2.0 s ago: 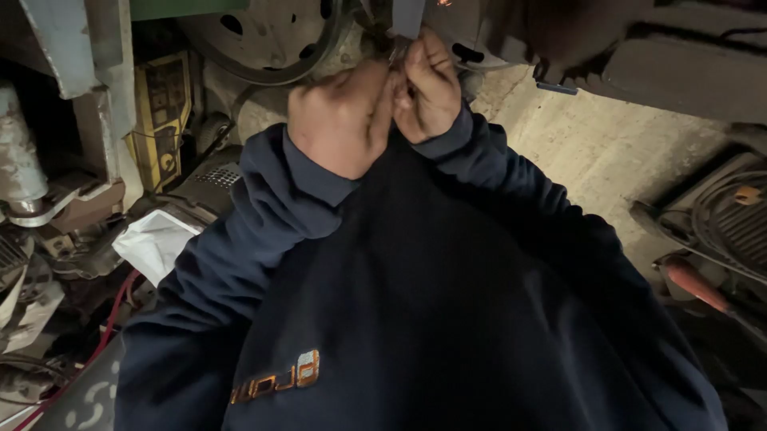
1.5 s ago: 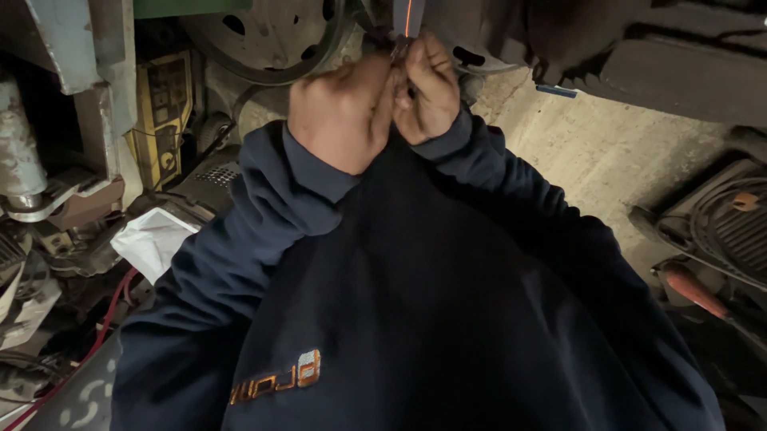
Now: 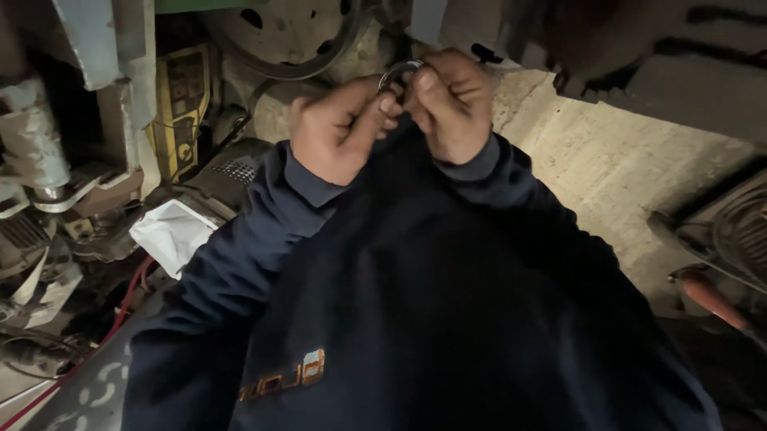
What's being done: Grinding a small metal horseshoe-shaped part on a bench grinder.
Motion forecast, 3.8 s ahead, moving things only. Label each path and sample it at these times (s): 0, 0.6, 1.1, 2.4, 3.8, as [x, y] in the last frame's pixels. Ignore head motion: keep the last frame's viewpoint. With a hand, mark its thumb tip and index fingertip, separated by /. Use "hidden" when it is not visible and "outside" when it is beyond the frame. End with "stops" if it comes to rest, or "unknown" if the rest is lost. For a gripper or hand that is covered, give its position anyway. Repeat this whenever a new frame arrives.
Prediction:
small horseshoe-shaped metal part: [398, 71] [391, 104] [380, 123] [439, 73] [434, 68]
left hand: [388, 95]/[394, 87] [371, 140]/[386, 121] [363, 137]/[366, 120] [422, 105]/[417, 86] [430, 88]/[417, 100]
right hand: [430, 77]/[416, 102] [427, 115]/[422, 115] [401, 127]/[410, 130] [467, 73]/[452, 77] [459, 53]/[441, 58]

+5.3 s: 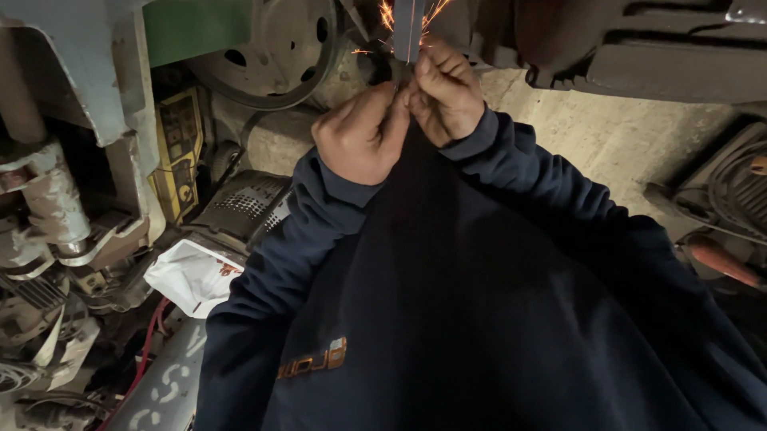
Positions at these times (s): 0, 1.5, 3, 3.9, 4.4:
small horseshoe-shaped metal part: [403, 75] [403, 66] [384, 87] [374, 91] [370, 94]
left hand: [400, 94]/[394, 88] [394, 78]/[387, 81] [375, 117]/[375, 112] [362, 100]/[370, 100] [357, 102]/[369, 101]
right hand: [427, 60]/[411, 59] [426, 56]/[416, 64] [411, 86]/[403, 85] [398, 87]/[390, 88] [399, 85]/[395, 93]

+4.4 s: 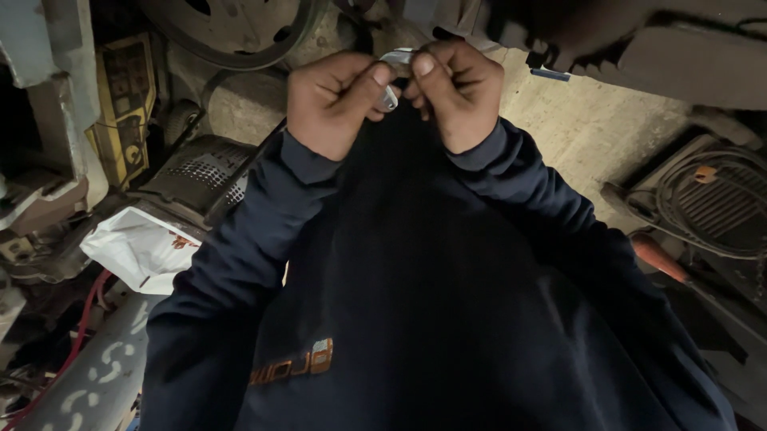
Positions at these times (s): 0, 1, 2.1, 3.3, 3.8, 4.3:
small horseshoe-shaped metal part: [393, 66] [380, 68] [386, 74] [393, 79] [388, 81] [391, 73]
left hand: [380, 74]/[391, 75] [370, 82]/[379, 74] [367, 88]/[385, 79] [377, 89]/[382, 84] [381, 85]/[383, 79] [377, 80]/[384, 78]
right hand: [427, 60]/[418, 69] [416, 60]/[407, 73] [424, 78]/[418, 59] [425, 76]/[419, 77] [415, 72]/[411, 85] [405, 117]/[411, 103]

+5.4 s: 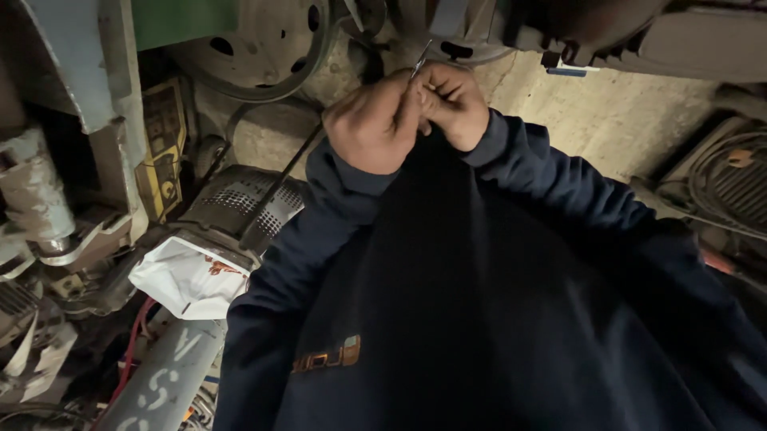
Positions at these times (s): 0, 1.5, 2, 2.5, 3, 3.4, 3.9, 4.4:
small horseshoe-shaped metal part: [419, 62] [423, 61] [424, 54] [423, 54] [420, 56] [413, 63] [416, 59] [419, 112]
left hand: [415, 85]/[411, 74] [425, 74]/[417, 61] [425, 64]/[417, 68] [426, 61]/[419, 63] [423, 66]/[415, 65] [412, 76]/[410, 70] [417, 73]/[413, 68] [410, 117]/[414, 119]
right hand: [419, 95]/[411, 101] [424, 89]/[411, 101] [421, 83]/[413, 95] [420, 83]/[401, 90] [422, 89]/[401, 92] [420, 91]/[406, 100] [423, 95]/[407, 102] [430, 110]/[441, 84]

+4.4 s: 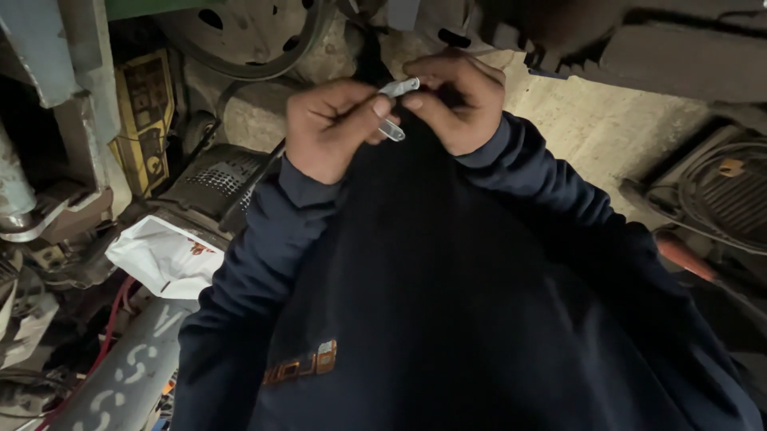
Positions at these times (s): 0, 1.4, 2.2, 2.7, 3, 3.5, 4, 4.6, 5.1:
small horseshoe-shaped metal part: [393, 98] [392, 126] [379, 114] [384, 113] [386, 112] [389, 112] [395, 113] [394, 112] [408, 91]
left hand: [383, 103]/[389, 105] [383, 132]/[381, 130] [369, 117]/[375, 123] [372, 120]/[379, 122] [373, 119]/[379, 122] [372, 122]/[379, 123] [377, 133]/[386, 121] [381, 135]/[386, 133] [399, 110]/[409, 109]
right hand: [406, 96]/[417, 68] [418, 124]/[420, 126] [409, 105]/[408, 110] [412, 105]/[413, 109] [414, 105]/[412, 109] [415, 106]/[415, 108] [425, 104]/[427, 107] [427, 103]/[426, 104] [432, 91]/[427, 95]

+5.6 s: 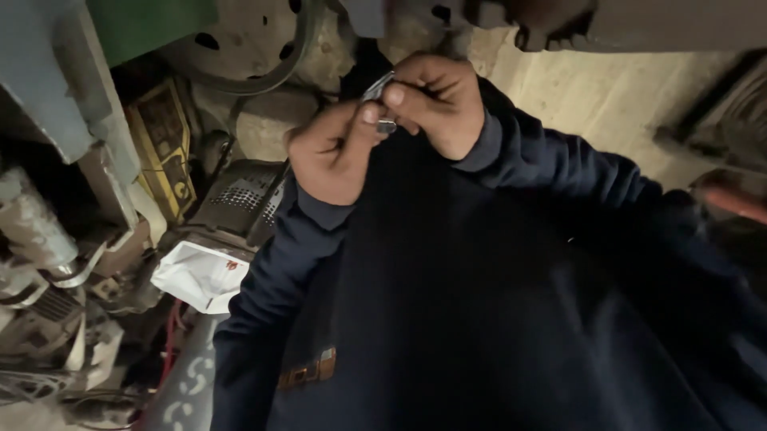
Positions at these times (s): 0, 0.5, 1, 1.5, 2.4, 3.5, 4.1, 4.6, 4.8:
small horseshoe-shaped metal part: [375, 93] [377, 89] [369, 99] [370, 102] [386, 60] [388, 57] stops
left hand: [370, 108]/[375, 105] [373, 105]/[383, 109] [352, 116]/[377, 109] [369, 132]/[378, 112] [383, 79]/[378, 82] [393, 68]/[388, 78] [398, 66]/[391, 54] [393, 67]/[390, 65] [394, 65]/[386, 66]
right hand: [399, 94]/[387, 97] [402, 88]/[389, 93] [395, 85]/[390, 92] [398, 93]/[396, 99] [409, 54]/[391, 46] [401, 49]/[380, 33] [406, 43]/[397, 23] [407, 44]/[406, 48] [400, 43]/[384, 33]

